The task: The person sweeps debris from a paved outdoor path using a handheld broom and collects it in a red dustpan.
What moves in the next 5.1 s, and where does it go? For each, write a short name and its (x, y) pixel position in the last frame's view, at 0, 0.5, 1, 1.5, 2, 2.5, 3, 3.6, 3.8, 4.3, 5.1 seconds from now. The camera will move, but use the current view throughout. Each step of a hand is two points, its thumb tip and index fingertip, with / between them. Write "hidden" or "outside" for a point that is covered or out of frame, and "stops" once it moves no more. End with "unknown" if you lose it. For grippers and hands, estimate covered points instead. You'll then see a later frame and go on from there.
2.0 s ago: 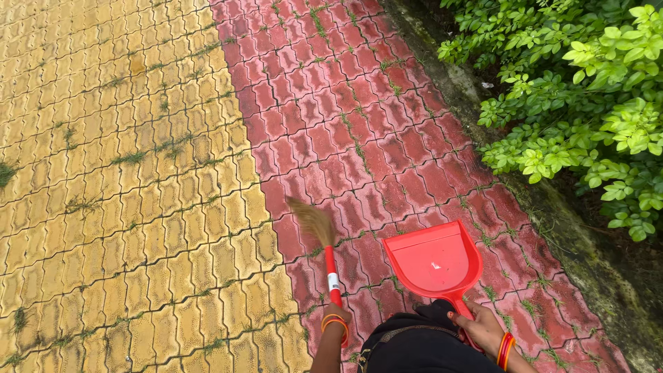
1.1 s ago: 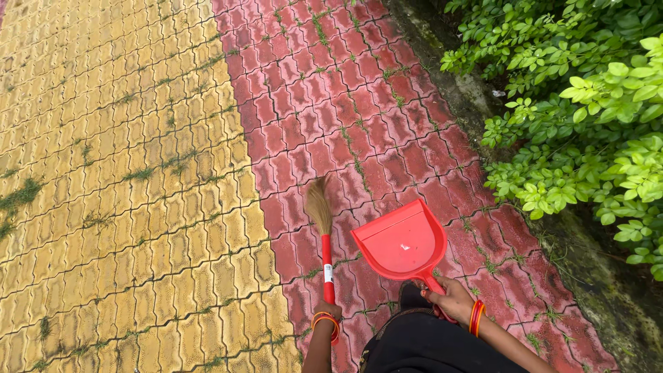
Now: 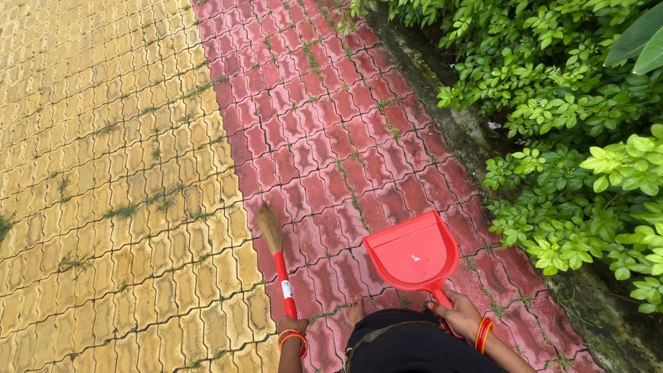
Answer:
grass broom with red handle: (278, 255) (351, 260) (319, 226) (291, 214) (364, 224) (261, 197) (326, 186) (217, 161) (237, 160) (309, 161) (295, 107)
red plastic dustpan: (413, 255) (383, 235) (365, 235) (365, 214) (371, 180) (379, 172) (348, 152) (330, 144) (331, 146) (317, 116) (342, 83)
left hand: (309, 318)/(299, 323) (340, 307)/(336, 298) (289, 303)/(282, 302) (308, 264)/(302, 264) (337, 267)/(330, 264) (287, 240)/(285, 246) (316, 217)/(311, 218) (243, 199)/(243, 207) (261, 191)/(258, 196) (292, 194)/(286, 193) (305, 141)/(301, 144)
right hand: (429, 305)/(432, 297) (394, 283)/(397, 277) (373, 280)/(379, 278) (376, 254)/(380, 251) (389, 216)/(391, 213) (395, 206)/(400, 198) (359, 185)/(362, 185) (335, 176)/(343, 175) (335, 176)/(345, 175) (328, 141)/(333, 144) (352, 105)/(355, 108)

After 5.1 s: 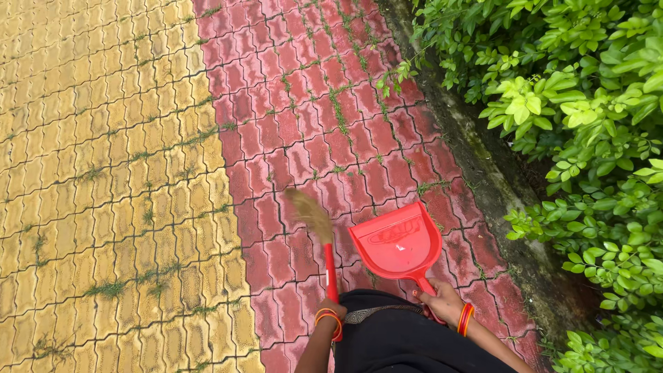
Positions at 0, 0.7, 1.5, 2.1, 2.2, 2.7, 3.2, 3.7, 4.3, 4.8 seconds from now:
grass broom with red handle: (327, 246) (244, 225) (331, 172) (221, 206) (226, 203) (343, 196) (238, 165) (282, 141) (242, 133) (228, 120)
red plastic dustpan: (398, 245) (347, 219) (331, 209) (329, 171) (335, 167) (349, 140) (344, 122) (320, 104) (306, 107) (300, 80)
left hand: (340, 306)/(334, 303) (258, 306)/(251, 309) (305, 268)/(300, 264) (261, 249)/(261, 254) (270, 234)/(271, 238) (341, 225)/(330, 222) (265, 219)/(260, 229) (283, 191)/(277, 190) (226, 197)/(219, 199) (253, 158)/(252, 163)
right hand: (414, 294)/(414, 288) (361, 264)/(364, 261) (337, 252)/(343, 250) (347, 208)/(355, 197) (353, 202)/(358, 196) (368, 178)/(371, 176) (359, 159)/(362, 158) (327, 142)/(331, 142) (308, 139)/(314, 142) (310, 112)/(313, 114)

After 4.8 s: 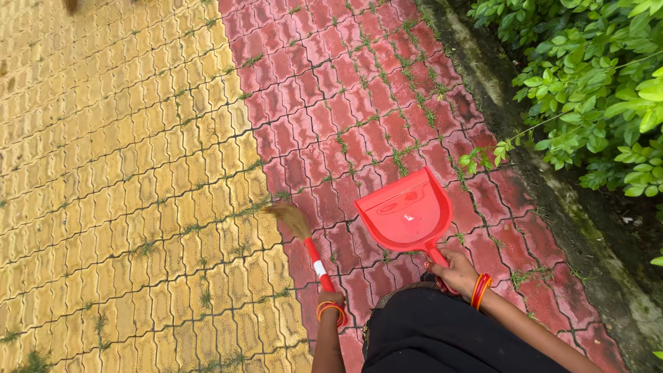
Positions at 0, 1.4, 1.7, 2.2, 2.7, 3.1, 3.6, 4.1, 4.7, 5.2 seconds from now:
grass broom with red handle: (308, 240) (372, 192) (372, 208) (243, 178) (347, 193) (326, 187) (261, 157) (404, 90) (269, 121) (368, 61)
red plastic dustpan: (406, 214) (433, 174) (401, 167) (377, 153) (359, 148) (344, 144) (355, 118) (373, 100) (381, 87) (375, 71)
left hand: (342, 291)/(339, 293) (385, 254)/(375, 249) (358, 254)/(352, 247) (280, 227)/(278, 234) (342, 221)/(337, 216) (321, 224)/(312, 222) (294, 191)/(288, 195) (364, 173)/(357, 169) (305, 169)/(303, 174) (347, 135)/(343, 129)
right hand: (427, 266)/(426, 260) (449, 218)/(449, 212) (421, 207)/(423, 205) (390, 191)/(394, 186) (370, 185)/(375, 184) (359, 177)/(364, 176) (371, 149)/(377, 144) (390, 129)/(391, 131) (397, 114)/(398, 118) (384, 98)/(393, 101)

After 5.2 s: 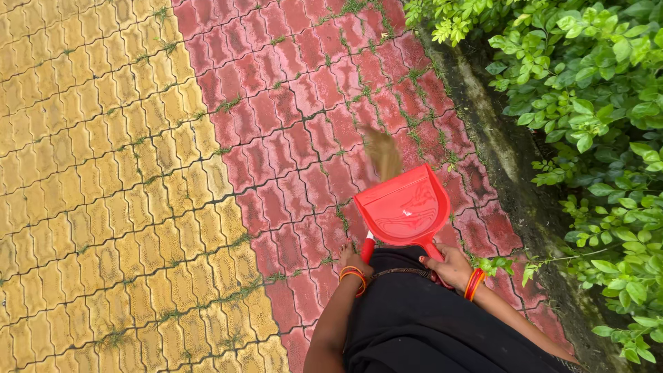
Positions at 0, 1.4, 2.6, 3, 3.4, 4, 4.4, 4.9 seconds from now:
grass broom with red handle: (387, 169) (371, 134) (369, 70) (221, 104) (258, 103) (264, 107) (198, 91) (310, 98)
red plastic dustpan: (405, 209) (335, 165) (338, 97) (323, 93) (314, 94) (287, 87) (281, 67) (306, 37)
left hand: (365, 267)/(357, 252) (326, 243)/(318, 240) (305, 179)/(298, 172) (239, 175)/(236, 181) (267, 161)/(262, 162) (246, 177)/(241, 178) (224, 145)/(222, 151) (299, 122)/(294, 123)
right hand: (420, 260)/(427, 250) (353, 203)/(358, 199) (354, 133)/(359, 132) (336, 128)/(344, 127) (322, 128)/(329, 128) (298, 119)/(306, 122) (297, 98)/(304, 101) (320, 66)/(325, 70)

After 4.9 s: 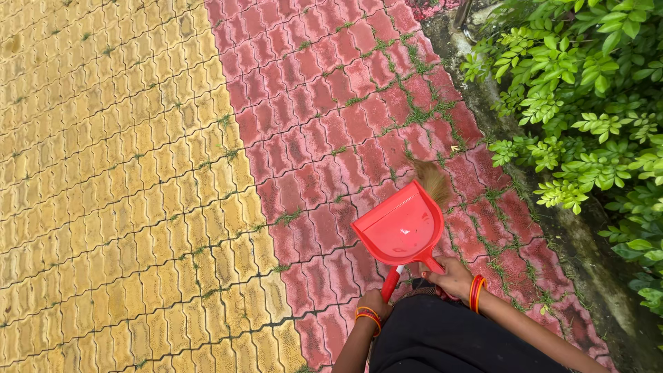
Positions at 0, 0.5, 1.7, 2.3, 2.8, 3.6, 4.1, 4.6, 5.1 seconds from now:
grass broom with red handle: (397, 270) (318, 215) (261, 184) (347, 158) (304, 164) (407, 97) (272, 131) (300, 115) (300, 89)
red plastic dustpan: (402, 228) (405, 211) (358, 183) (355, 179) (343, 150) (375, 123) (371, 118) (345, 95) (322, 89)
left hand: (387, 305)/(379, 300) (335, 305)/(330, 308) (277, 260)/(271, 261) (331, 226)/(325, 224) (290, 248)/(286, 250) (375, 190)/(366, 188) (293, 199)/(287, 203) (305, 170)/(299, 170) (269, 160)/(263, 160)
right hand: (424, 273)/(425, 267) (430, 253)/(430, 251) (374, 223)/(379, 222) (361, 219)/(369, 219) (357, 187)/(362, 186) (398, 153)/(400, 152) (392, 148)/(393, 147) (357, 127)/(361, 129) (328, 115)/(336, 119)

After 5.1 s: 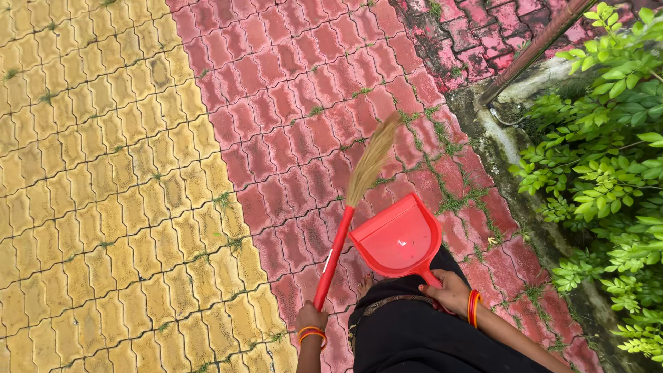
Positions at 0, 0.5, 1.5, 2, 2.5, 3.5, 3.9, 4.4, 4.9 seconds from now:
grass broom with red handle: (349, 210) (278, 218) (281, 180) (364, 135) (291, 134) (362, 112) (267, 125) (287, 111) (398, 58)
red plastic dustpan: (399, 239) (396, 195) (413, 158) (401, 145) (373, 136) (353, 139) (336, 126) (362, 97) (376, 77)
left hand: (323, 310)/(314, 306) (323, 273)/(319, 278) (319, 247)/(312, 253) (362, 215)/(346, 196) (299, 214)/(289, 216) (331, 187)/(326, 183) (276, 198)/(271, 204) (315, 165)/(311, 169) (359, 148)/(352, 147)
right hand: (419, 286)/(422, 282) (423, 240)/(422, 232) (440, 197)/(436, 194) (425, 185)/(423, 180) (394, 174)/(394, 170) (364, 177)/(369, 178) (353, 161)/(357, 162) (379, 129)/(384, 131) (397, 107)/(396, 111)

